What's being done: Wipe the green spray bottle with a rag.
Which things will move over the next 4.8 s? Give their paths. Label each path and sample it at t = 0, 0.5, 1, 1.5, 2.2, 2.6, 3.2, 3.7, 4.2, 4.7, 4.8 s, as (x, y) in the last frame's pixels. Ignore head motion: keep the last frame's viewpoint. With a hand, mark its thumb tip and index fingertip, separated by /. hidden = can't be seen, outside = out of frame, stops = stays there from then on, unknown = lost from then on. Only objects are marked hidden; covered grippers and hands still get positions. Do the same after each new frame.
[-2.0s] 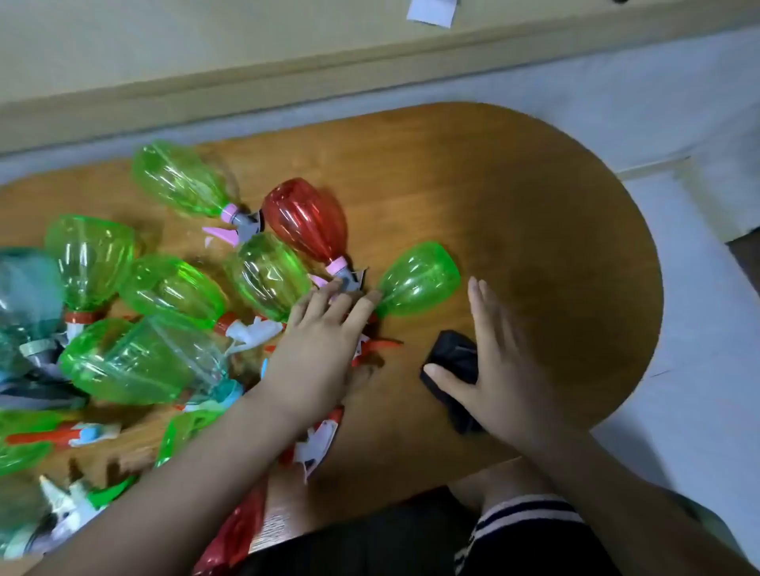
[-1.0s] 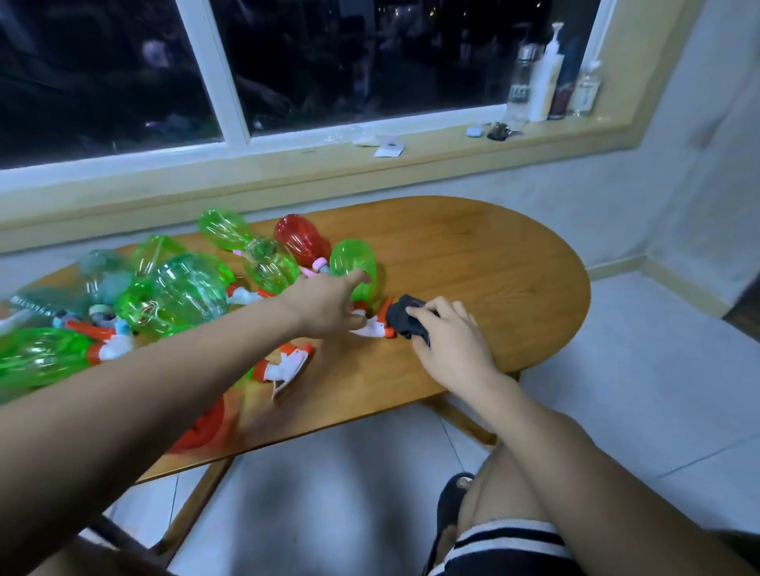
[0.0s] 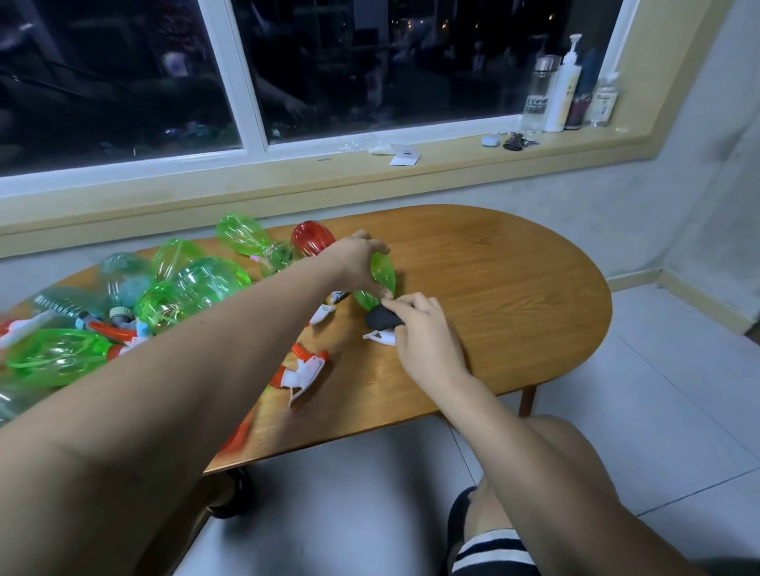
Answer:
green spray bottle with white and orange trigger: (378, 280) (375, 285) (376, 287) (376, 286) (385, 287) (395, 302) (414, 353) (425, 400) (444, 437) (468, 467) (469, 473)
dark gray rag: (385, 317) (399, 324) (414, 316) (438, 318) (446, 330) (451, 361) (454, 418) (482, 475) (499, 553) outside outside
left hand: (389, 300)/(385, 248) (388, 303)/(381, 247) (391, 303)/(382, 248) (390, 303)/(376, 248) (396, 309)/(374, 245) (397, 335)/(383, 256) (395, 385)/(383, 316) (470, 390)/(429, 342) (481, 439)/(446, 365) (501, 503)/(477, 391) (502, 504)/(485, 404)
right hand: (407, 328)/(386, 301) (418, 375)/(384, 339) (424, 354)/(398, 315) (465, 346)/(435, 320) (468, 325)/(440, 310) (472, 359)/(442, 329) (479, 425)/(444, 396) (509, 464)/(468, 429) outside/(482, 536) outside outside

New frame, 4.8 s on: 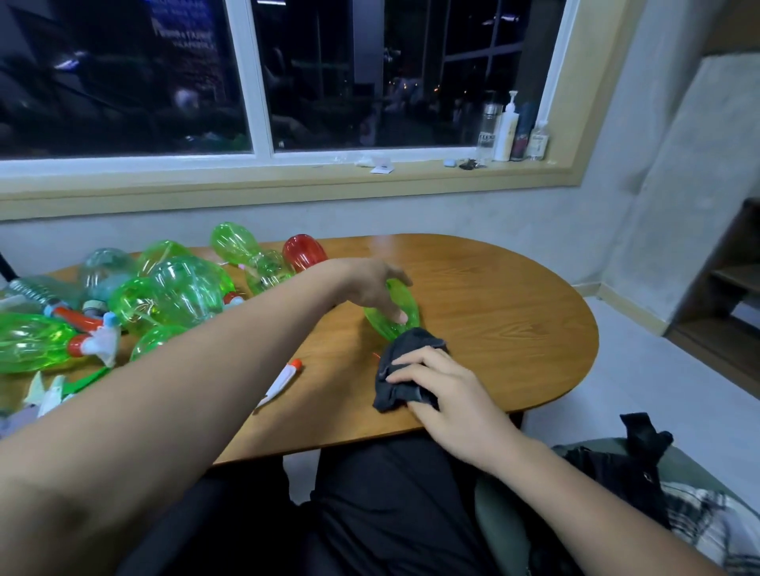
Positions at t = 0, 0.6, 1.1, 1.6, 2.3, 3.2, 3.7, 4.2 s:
green spray bottle with white and orange trigger: (394, 314) (394, 312) (404, 324) (394, 312) (367, 326) (365, 326) (368, 329) (377, 333)
dark gray rag: (405, 367) (403, 358) (471, 338) (477, 330) (411, 288) (407, 334) (409, 321) (384, 324)
left hand: (410, 319)/(408, 279) (409, 318)/(414, 291) (402, 341)/(398, 289) (401, 339)/(374, 292) (392, 341)/(350, 296) (388, 342)/(358, 294) (390, 344)/(364, 293) (387, 352)/(373, 304)
right hand: (413, 398)/(394, 381) (403, 382)/(384, 365) (482, 341)/(470, 327) (482, 314)/(475, 301) (420, 298)/(417, 273) (412, 317)/(404, 300) (409, 307)/(408, 296) (397, 329)/(380, 291)

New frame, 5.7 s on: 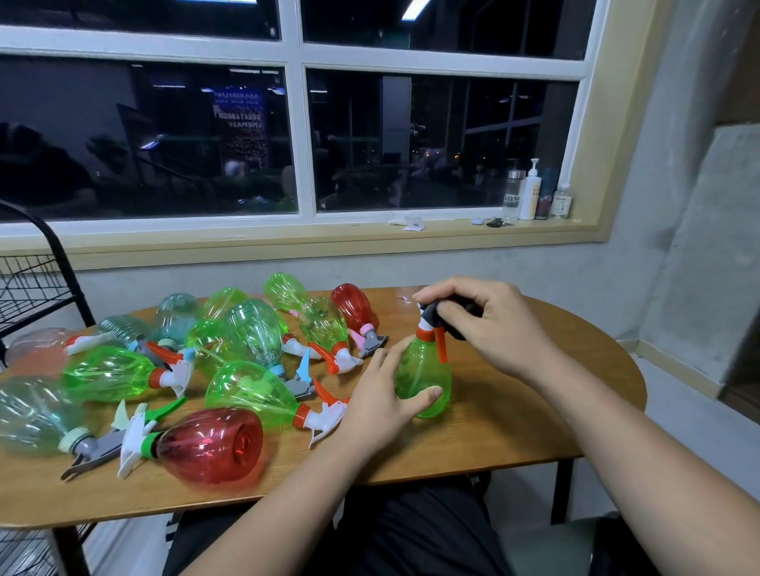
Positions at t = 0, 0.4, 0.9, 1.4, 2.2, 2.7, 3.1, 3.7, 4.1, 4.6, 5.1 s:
dark gray rag: (451, 315) (453, 332) (456, 337) (454, 330) (450, 345) (452, 344) (457, 378) (458, 369) (455, 374) (452, 389) (446, 385)
left hand: (439, 387)/(412, 332) (435, 388)/(414, 333) (450, 385)/(420, 332) (440, 385)/(420, 342) (434, 382)/(422, 337) (436, 382)/(423, 329) (438, 378)/(421, 330) (438, 380)/(421, 337) (435, 379)/(411, 345) (434, 379)/(407, 345) (427, 377)/(406, 346)
right hand: (445, 302)/(423, 299) (449, 302)/(426, 298) (448, 302)/(421, 293) (450, 300)/(441, 292) (448, 324)/(434, 312) (453, 321)/(447, 313) (459, 369)/(448, 365) (470, 364)/(453, 350) (458, 373)/(449, 351) (456, 386)/(450, 373) (454, 391)/(443, 374)

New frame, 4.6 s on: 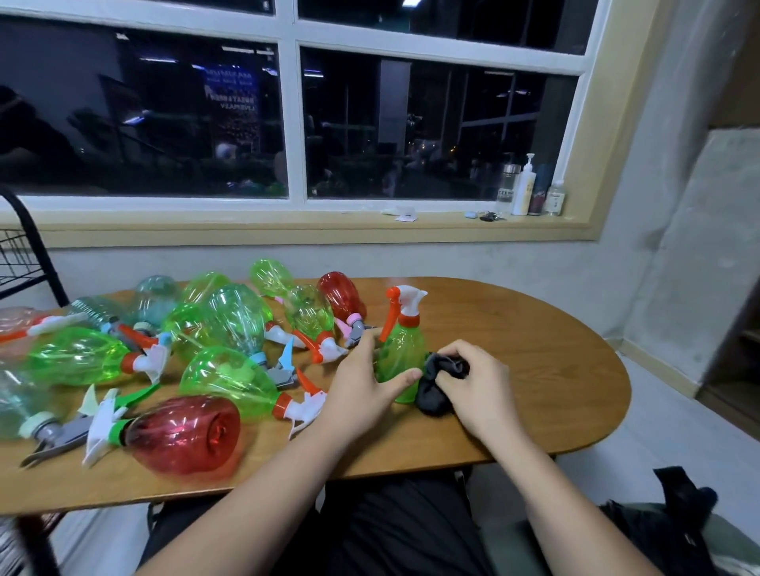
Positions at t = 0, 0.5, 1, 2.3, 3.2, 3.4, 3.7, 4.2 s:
dark gray rag: (438, 382) (432, 377) (436, 353) (439, 384) (435, 351) (446, 380) stops
left hand: (420, 371)/(394, 335) (413, 369)/(393, 336) (394, 349)/(396, 351) (395, 351)/(401, 336) (399, 355)/(401, 341) (402, 355)/(399, 341) (414, 364)/(403, 330) (396, 353)/(403, 331)
right hand: (442, 379)/(436, 366) (440, 384)/(429, 366) (446, 351)/(433, 328) (441, 405)/(435, 369) (446, 371)/(444, 343) (451, 397)/(447, 376) (457, 387)/(448, 361) (446, 397)/(443, 374)

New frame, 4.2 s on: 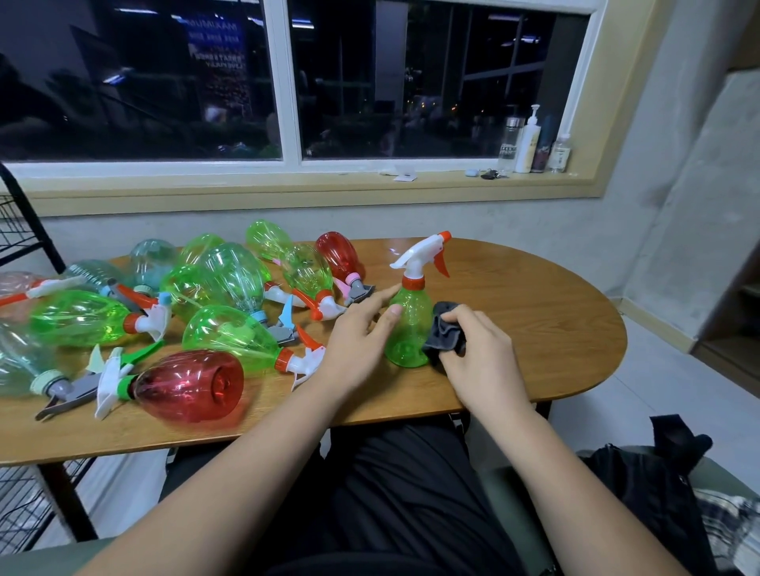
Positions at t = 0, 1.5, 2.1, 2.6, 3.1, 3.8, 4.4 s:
dark gray rag: (444, 334) (438, 306) (446, 343) (433, 299) (444, 345) (443, 319) (439, 297)
left hand: (395, 307)/(401, 285) (411, 316)/(407, 293) (413, 317)/(397, 299) (413, 316)/(393, 302) (402, 308)/(390, 304) (416, 322)/(399, 292) (410, 313)/(395, 299)
right hand: (444, 349)/(441, 326) (445, 316)/(435, 293) (442, 344)/(438, 339) (435, 303)/(432, 283) (448, 355)/(444, 349) (442, 334)/(437, 314) (441, 301)/(437, 281)

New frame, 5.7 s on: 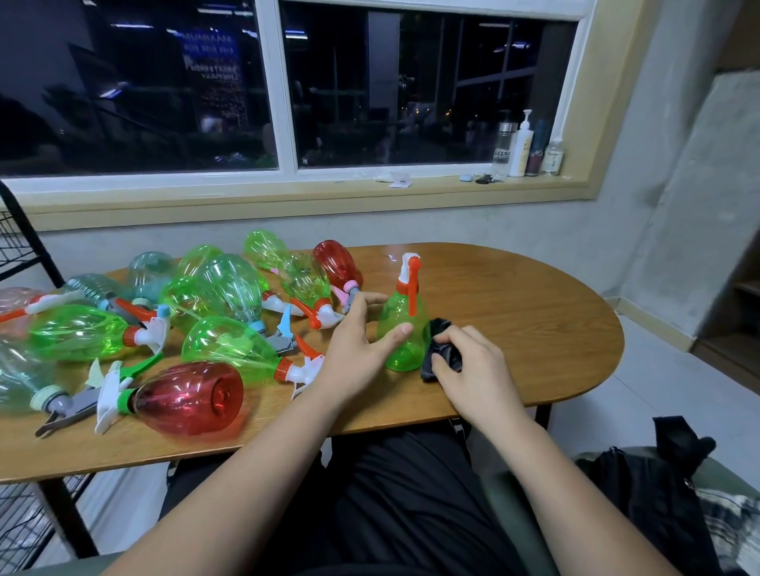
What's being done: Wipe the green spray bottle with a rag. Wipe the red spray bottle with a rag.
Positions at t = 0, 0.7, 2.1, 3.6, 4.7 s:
green spray bottle with white and orange trigger: (404, 325) (395, 306) (431, 256) (438, 276) (438, 276)
dark gray rag: (441, 349) (442, 346) (431, 359) (425, 362) (425, 362)
red spray bottle with pink and gray trigger: (336, 266) (336, 266) (336, 266) (340, 260) (354, 267)
left hand: (409, 325)/(390, 303) (405, 298)/(372, 284) (453, 256)/(424, 230) (354, 306)/(355, 280) (386, 309)/(375, 301)
right hand: (435, 357)/(434, 347) (441, 363)/(452, 343) (446, 358)/(458, 343) (437, 362)/(437, 338) (438, 360)/(437, 337)

